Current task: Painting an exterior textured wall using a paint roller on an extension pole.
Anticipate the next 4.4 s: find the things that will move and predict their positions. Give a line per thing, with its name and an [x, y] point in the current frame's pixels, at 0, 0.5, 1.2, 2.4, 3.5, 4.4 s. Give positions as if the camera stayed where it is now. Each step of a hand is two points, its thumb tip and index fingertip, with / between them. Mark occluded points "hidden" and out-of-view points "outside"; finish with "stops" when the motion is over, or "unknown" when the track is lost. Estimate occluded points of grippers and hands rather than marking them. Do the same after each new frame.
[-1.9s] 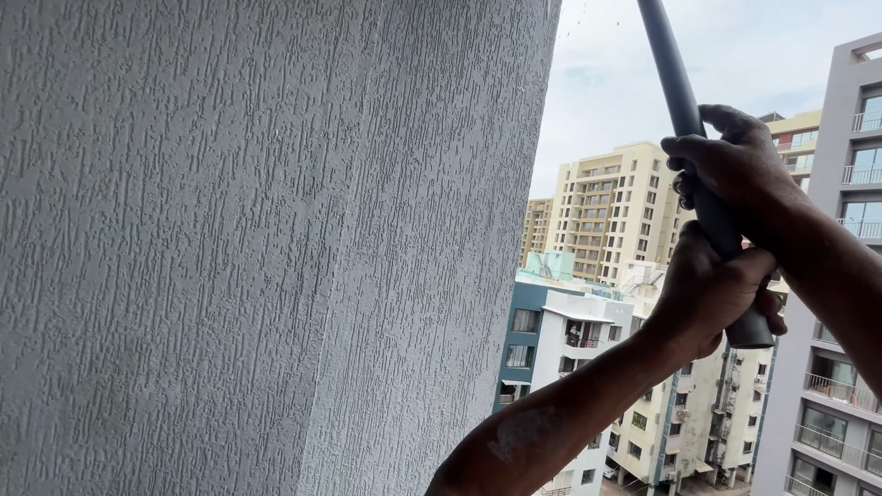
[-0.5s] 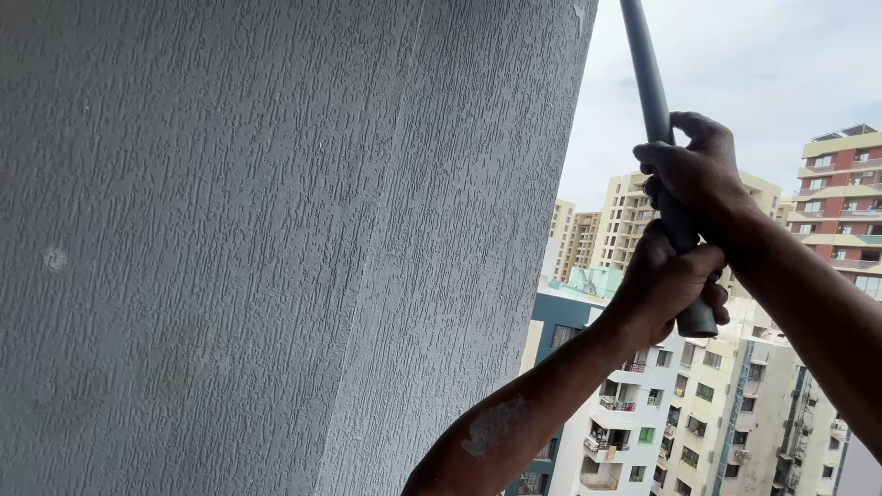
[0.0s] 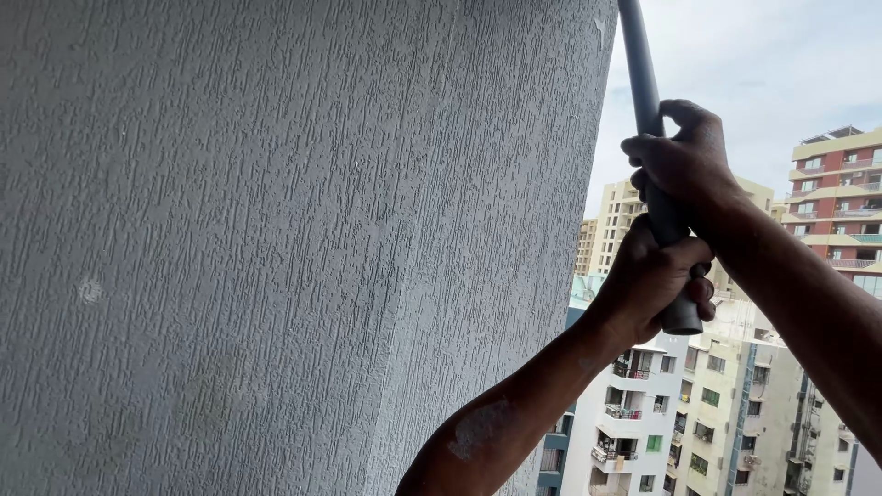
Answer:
paint roller on gray extension pole: [642, 76] [588, 85] [630, 118] [630, 92] [579, 111] [620, 118]
left hand: [711, 250]/[701, 235] [627, 243]/[619, 234] [658, 372]/[632, 356] [683, 288]/[650, 268] [603, 289]/[588, 270] [651, 315]/[632, 294]
right hand: [628, 148]/[652, 118] [574, 158]/[594, 134] [596, 230]/[591, 238] [618, 158]/[610, 157] [562, 179]/[562, 175] [594, 195]/[599, 188]

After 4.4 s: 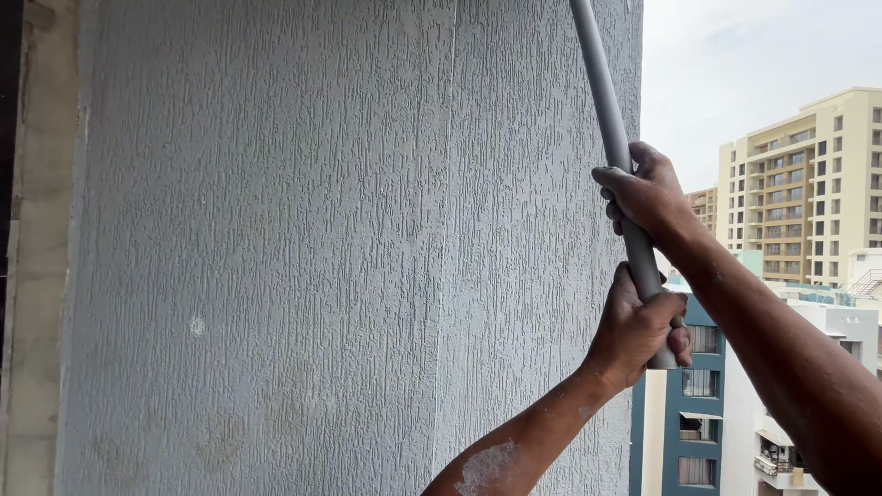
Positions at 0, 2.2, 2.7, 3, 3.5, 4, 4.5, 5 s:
paint roller on gray extension pole: [602, 85] [530, 140] [568, 112] [535, 92] [462, 91] [509, 101] [575, 106] [579, 99]
left hand: [679, 299]/[659, 277] [420, 435]/[405, 417] [538, 304]/[534, 299] [517, 283]/[511, 279] [479, 303]/[469, 303] [505, 309]/[503, 301] [550, 305]/[548, 298] [548, 299]/[543, 288]
right hand: [594, 174]/[605, 165] [503, 250]/[518, 242] [533, 207]/[554, 192] [500, 196]/[530, 171] [446, 225]/[469, 196] [490, 228]/[509, 202] [541, 222]/[561, 200] [537, 211]/[557, 190]

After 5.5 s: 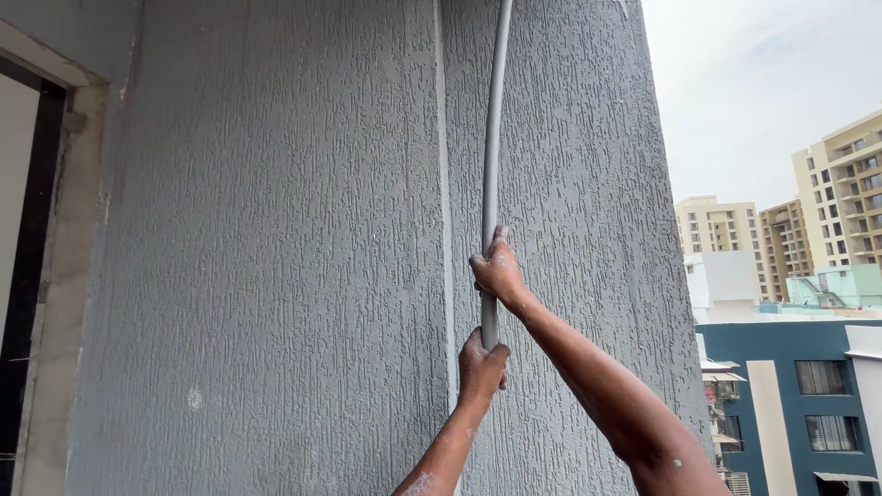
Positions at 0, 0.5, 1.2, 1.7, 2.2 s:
paint roller on gray extension pole: [493, 117] [447, 129] [488, 141] [475, 180] [340, 487]
left hand: [507, 348]/[499, 343] [485, 352]/[478, 348] [540, 372]/[529, 364] [522, 412]/[514, 401] outside
right hand: [475, 255]/[505, 225] [443, 268]/[470, 232] [491, 279]/[509, 242] [477, 314]/[495, 282] outside

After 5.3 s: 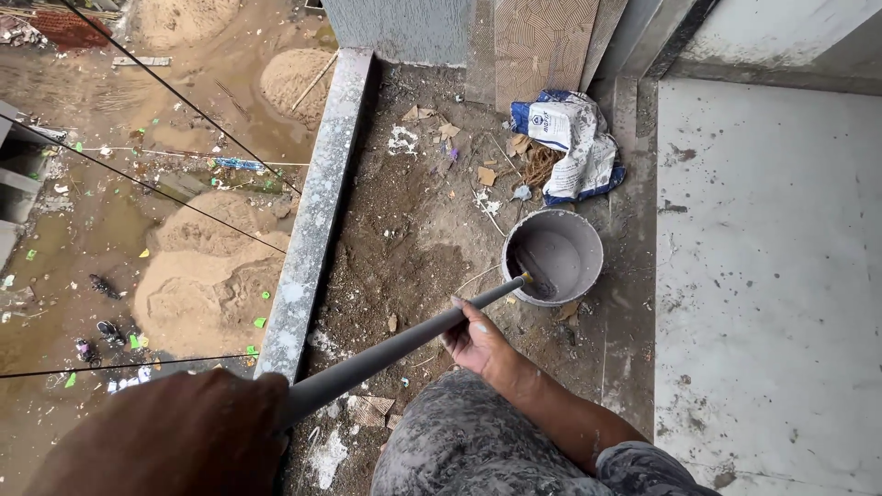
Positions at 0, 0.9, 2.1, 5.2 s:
paint roller on gray extension pole: [407, 342] [414, 321] [409, 401] hidden
left hand: [258, 448]/[240, 443] [309, 384]/[284, 404] outside unknown
right hand: [457, 298]/[451, 306] [499, 281]/[490, 284] [495, 303]/[496, 307] unknown

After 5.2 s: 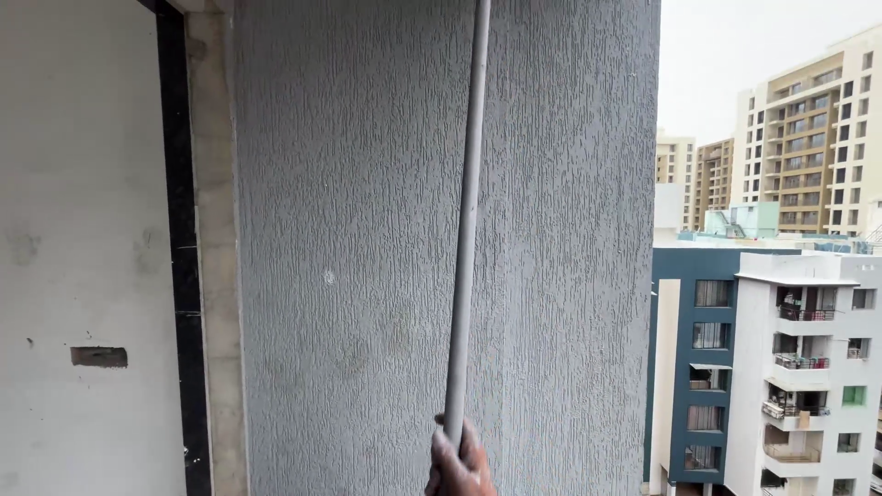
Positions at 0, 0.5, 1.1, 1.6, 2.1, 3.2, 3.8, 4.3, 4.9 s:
paint roller on gray extension pole: [471, 179] [478, 69] [478, 48] [490, 54] [425, 67] [373, 56] [315, 70] [301, 53] [341, 101]
right hand: [441, 411]/[446, 400] [462, 198]/[473, 198] [472, 152]/[482, 152] [479, 168]/[489, 167] [418, 185]/[429, 180] [374, 185]/[388, 179] [314, 179]/[329, 174] [307, 149]/[320, 146] [330, 239]/[343, 229]

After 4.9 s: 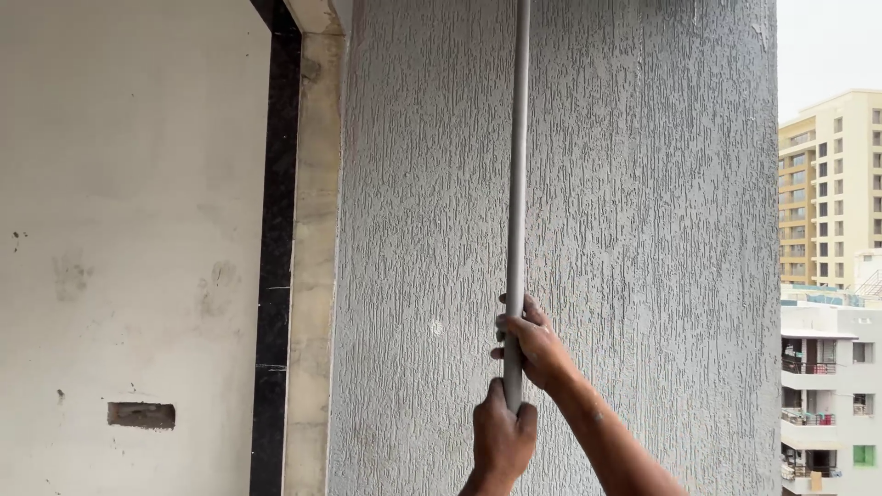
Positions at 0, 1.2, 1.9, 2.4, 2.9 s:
paint roller on gray extension pole: [518, 145] [555, 73] [501, 90] [476, 89] [441, 76]
left hand: [529, 400]/[521, 395] [617, 296]/[612, 289] [562, 314]/[557, 312] [545, 319]/[539, 316] [494, 271]/[489, 268]
right hand: [498, 309]/[504, 296] [559, 170]/[556, 176] [506, 201]/[510, 203] [483, 193]/[485, 192] [448, 172]/[452, 177]

